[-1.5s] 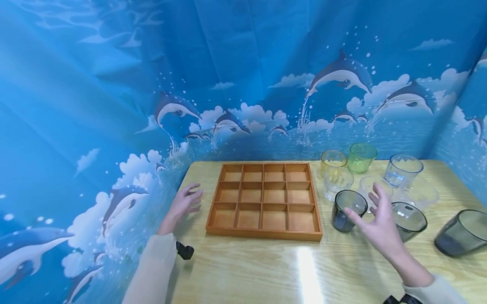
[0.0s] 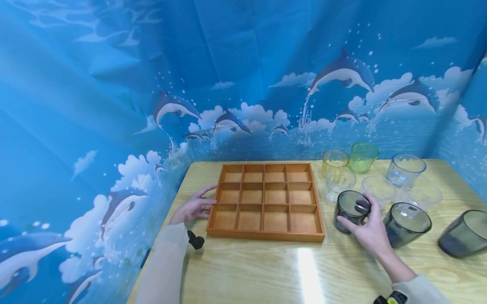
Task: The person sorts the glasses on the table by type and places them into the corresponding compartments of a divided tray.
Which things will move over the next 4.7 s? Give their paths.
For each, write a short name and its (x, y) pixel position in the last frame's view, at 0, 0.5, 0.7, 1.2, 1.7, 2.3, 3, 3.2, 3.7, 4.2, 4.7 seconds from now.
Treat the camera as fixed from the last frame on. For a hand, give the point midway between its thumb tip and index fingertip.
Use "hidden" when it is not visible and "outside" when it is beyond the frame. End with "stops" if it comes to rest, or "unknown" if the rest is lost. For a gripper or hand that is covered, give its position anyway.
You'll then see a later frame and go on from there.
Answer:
dark gray glass tumbler: (352, 211) (352, 211) (352, 208) (342, 196) (326, 188) (305, 182) (282, 177) (279, 173) (266, 165) (257, 161) (253, 161)
right hand: (353, 204) (350, 205) (351, 202) (341, 192) (325, 182) (303, 176) (280, 170) (277, 166) (267, 157) (256, 153) (251, 153)

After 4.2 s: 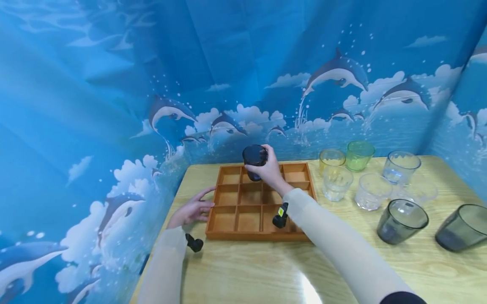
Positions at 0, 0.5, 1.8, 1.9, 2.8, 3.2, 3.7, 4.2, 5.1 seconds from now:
right hand: (253, 154) (249, 154) (257, 163) (258, 164) (265, 171) (271, 172) (280, 180) (303, 186) (352, 189)

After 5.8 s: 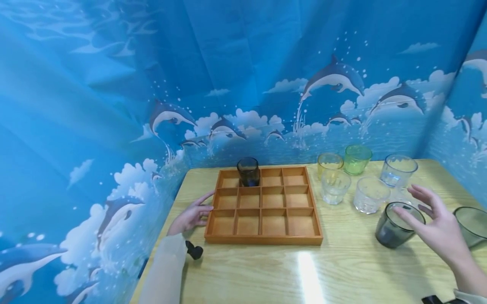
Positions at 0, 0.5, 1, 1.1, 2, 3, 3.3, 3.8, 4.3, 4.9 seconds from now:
dark gray glass tumbler: (397, 225) (397, 225) (398, 225) (398, 224) (398, 225) (381, 214) (370, 209) (355, 202) (339, 195) (321, 191)
right hand: (404, 196) (413, 211) (406, 216) (405, 217) (401, 218) (382, 208) (373, 204) (357, 197) (340, 190) (320, 186)

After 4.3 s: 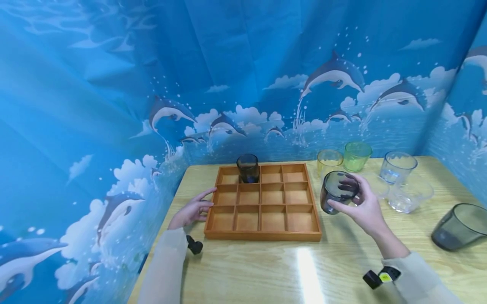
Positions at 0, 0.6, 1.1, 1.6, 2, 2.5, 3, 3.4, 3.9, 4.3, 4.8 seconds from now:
dark gray glass tumbler: (338, 192) (320, 188) (307, 181) (297, 175) (290, 170) (281, 166) (277, 163) (274, 162) (273, 165) stops
right hand: (339, 187) (320, 183) (307, 175) (297, 168) (290, 163) (281, 158) (278, 154) (274, 154) (273, 157) stops

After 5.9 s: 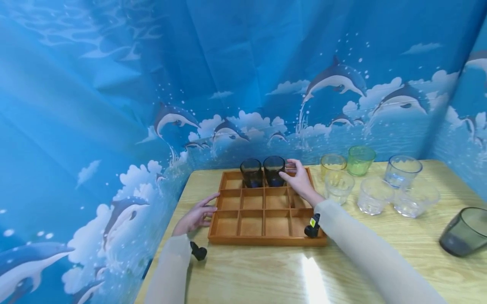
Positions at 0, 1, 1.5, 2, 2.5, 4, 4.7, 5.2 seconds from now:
right hand: (283, 166) (292, 184) (310, 190) (334, 200) (362, 204) unknown

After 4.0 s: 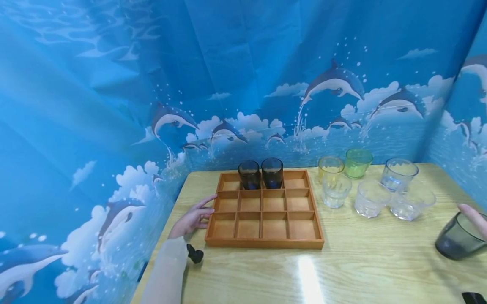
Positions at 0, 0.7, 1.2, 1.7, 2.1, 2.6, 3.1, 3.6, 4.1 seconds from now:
dark gray glass tumbler: (461, 235) (461, 235) (461, 234) (462, 234) (462, 235) (451, 229) (436, 225) (407, 220) (382, 213)

